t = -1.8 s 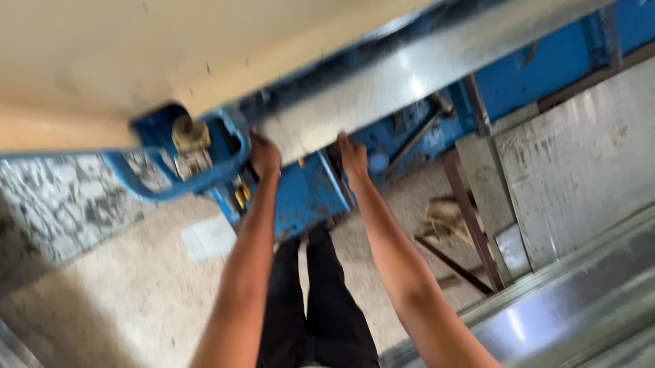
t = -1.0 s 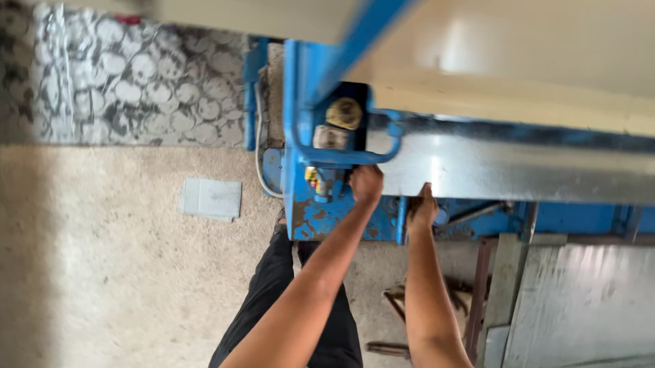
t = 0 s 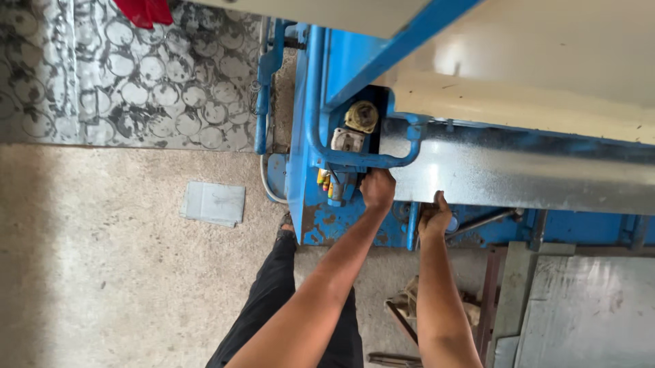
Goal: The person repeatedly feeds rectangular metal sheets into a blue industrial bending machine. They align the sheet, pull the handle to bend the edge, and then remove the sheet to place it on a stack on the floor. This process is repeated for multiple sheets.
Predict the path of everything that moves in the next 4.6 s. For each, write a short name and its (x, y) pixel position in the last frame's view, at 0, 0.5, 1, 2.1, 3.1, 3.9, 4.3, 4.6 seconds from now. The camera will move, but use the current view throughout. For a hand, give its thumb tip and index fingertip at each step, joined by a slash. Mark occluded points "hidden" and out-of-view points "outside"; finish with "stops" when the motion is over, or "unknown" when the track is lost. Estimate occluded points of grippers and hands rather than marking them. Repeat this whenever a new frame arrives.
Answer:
long galvanized metal sheet: (512, 169) (550, 192) (526, 188) (563, 195) (573, 198) outside outside outside
left hand: (385, 167)/(381, 170) (372, 164)/(367, 169) (374, 160)/(364, 162) (388, 162)/(373, 166) (386, 164)/(371, 167) (390, 337)/(385, 345) outside outside
right hand: (442, 188)/(433, 182) (438, 195)/(432, 192) (428, 192)/(425, 202) (439, 196)/(424, 198) (440, 198)/(435, 194) outside/(420, 367) outside outside

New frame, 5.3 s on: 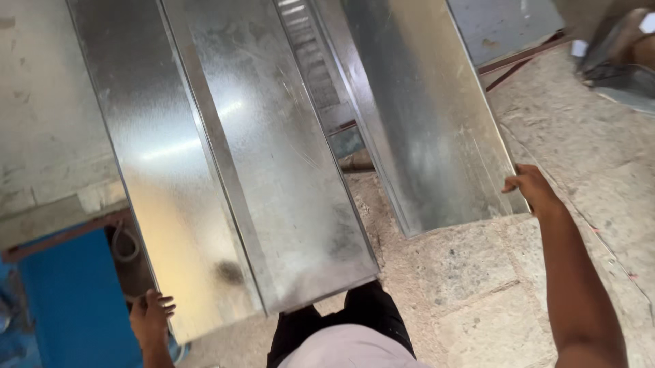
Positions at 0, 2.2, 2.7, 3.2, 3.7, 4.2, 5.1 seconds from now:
long galvanized metal sheet: (430, 112) (209, 244) stops
long galvanized metal sheet: (159, 164) (159, 164) (190, 234) (204, 246) (200, 227) (157, 228) (117, 225)
left hand: (154, 288)/(161, 292) outside (167, 318)/(165, 311) (205, 323)/(206, 303) (213, 317)/(219, 306) (171, 350)/(172, 341) (155, 326)/(166, 319)
right hand: (504, 183)/(499, 176) (228, 253)/(222, 241) (236, 272)/(239, 255) (263, 301)/(270, 297) (278, 280)/(275, 286) (252, 308)/(246, 313) (197, 299)/(195, 308)

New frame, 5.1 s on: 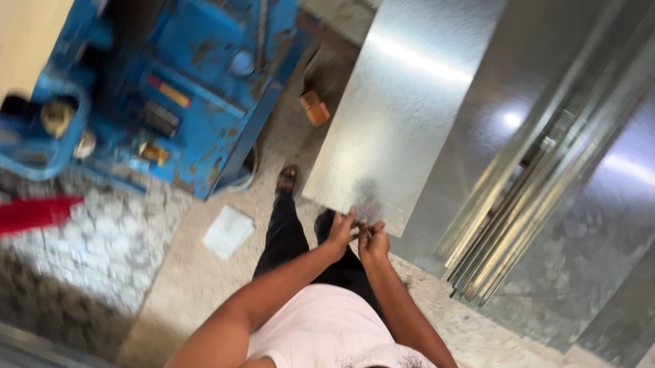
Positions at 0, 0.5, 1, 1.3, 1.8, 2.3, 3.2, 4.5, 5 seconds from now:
long galvanized metal sheet: (404, 107) (364, 77) (289, 41) (238, 8) (244, 7) (199, 11) (194, 0) outside outside
left hand: (353, 213)/(350, 208) (333, 208)/(328, 198) (248, 160)/(232, 151) (208, 128)/(207, 129) (247, 152)/(253, 163) (176, 114)/(175, 116) (175, 109)/(182, 114) (178, 107)/(181, 113) (160, 108)/(167, 115)
right hand: (383, 219)/(368, 219) (357, 229)/(354, 242) (286, 155)/(293, 131) (261, 127)/(277, 103) (253, 115)/(273, 91) (223, 85)/(227, 63) (199, 62)/(200, 66) (204, 62)/(206, 64) (200, 69)/(202, 72)

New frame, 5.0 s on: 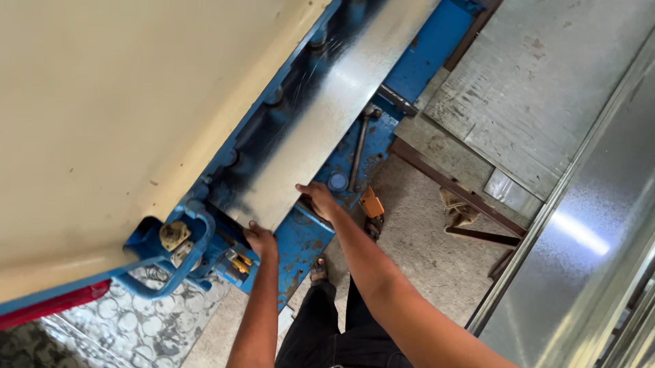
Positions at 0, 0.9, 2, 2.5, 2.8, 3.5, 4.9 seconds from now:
long galvanized metal sheet: (322, 112) (325, 110) (336, 98) (337, 92) (377, 114) (645, 269) outside
left hand: (253, 218)/(255, 223) (250, 217)/(254, 224) (253, 215)/(261, 225) (255, 217)/(262, 225) (299, 246)/(308, 254) (390, 302)/(383, 325) outside
right hand: (297, 187)/(296, 188) (294, 189)/(294, 193) (297, 188)/(295, 190) (299, 188)/(302, 193) (338, 224)/(344, 222) outside/(505, 354) outside

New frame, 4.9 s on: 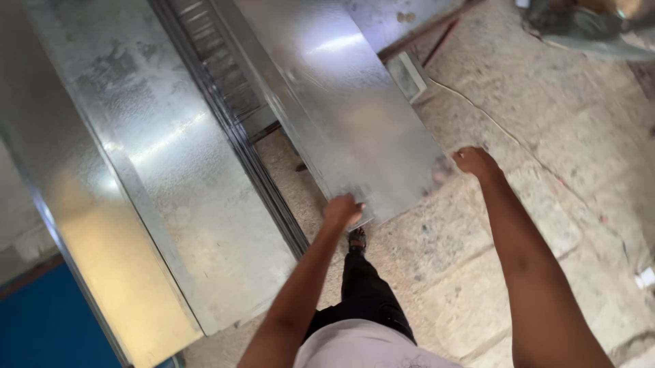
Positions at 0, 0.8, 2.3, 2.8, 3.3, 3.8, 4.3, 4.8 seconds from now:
long galvanized metal sheet: (343, 107) (316, 97) (167, 189) stops
long galvanized metal sheet: (87, 215) (87, 215) (87, 215) (153, 237) (137, 215) (108, 261) (65, 274) (4, 320)
left hand: (364, 201)/(352, 202) (335, 290)/(334, 289) outside (135, 343)/(136, 339) (149, 322)/(130, 321) (83, 347)/(87, 343) outside/(61, 365) outside
right hand: (447, 149)/(454, 149) (383, 149)/(416, 134) (143, 346)/(141, 338) (168, 304)/(172, 288) (148, 338)/(152, 328) (147, 298)/(161, 284) (62, 347)/(83, 331) outside

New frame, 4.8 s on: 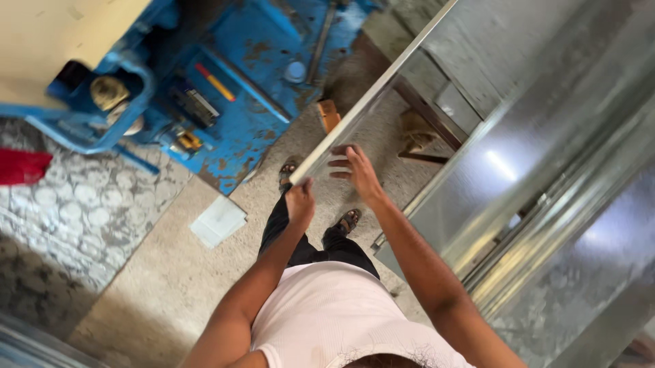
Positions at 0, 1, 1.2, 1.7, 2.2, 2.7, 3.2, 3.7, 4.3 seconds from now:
long galvanized metal sheet: (374, 97) (333, 22) (327, 22) (311, 12) (248, 48) (282, 29) outside outside outside
left hand: (311, 181)/(311, 179) (235, 115)/(237, 120) (225, 109)/(230, 119) (235, 122)/(239, 125) (198, 92)/(210, 98) (216, 101)/(226, 107) (222, 106)/(226, 109) (221, 106)/(223, 108) (222, 112)/(219, 112)
right hand: (349, 152)/(342, 148) (311, 94)/(317, 95) (305, 85)/(307, 91) (286, 76)/(290, 91) (255, 58)/(263, 72) (253, 62)/(260, 68) (254, 70)/(253, 73) (251, 68)/(253, 70) (259, 75)/(262, 78)

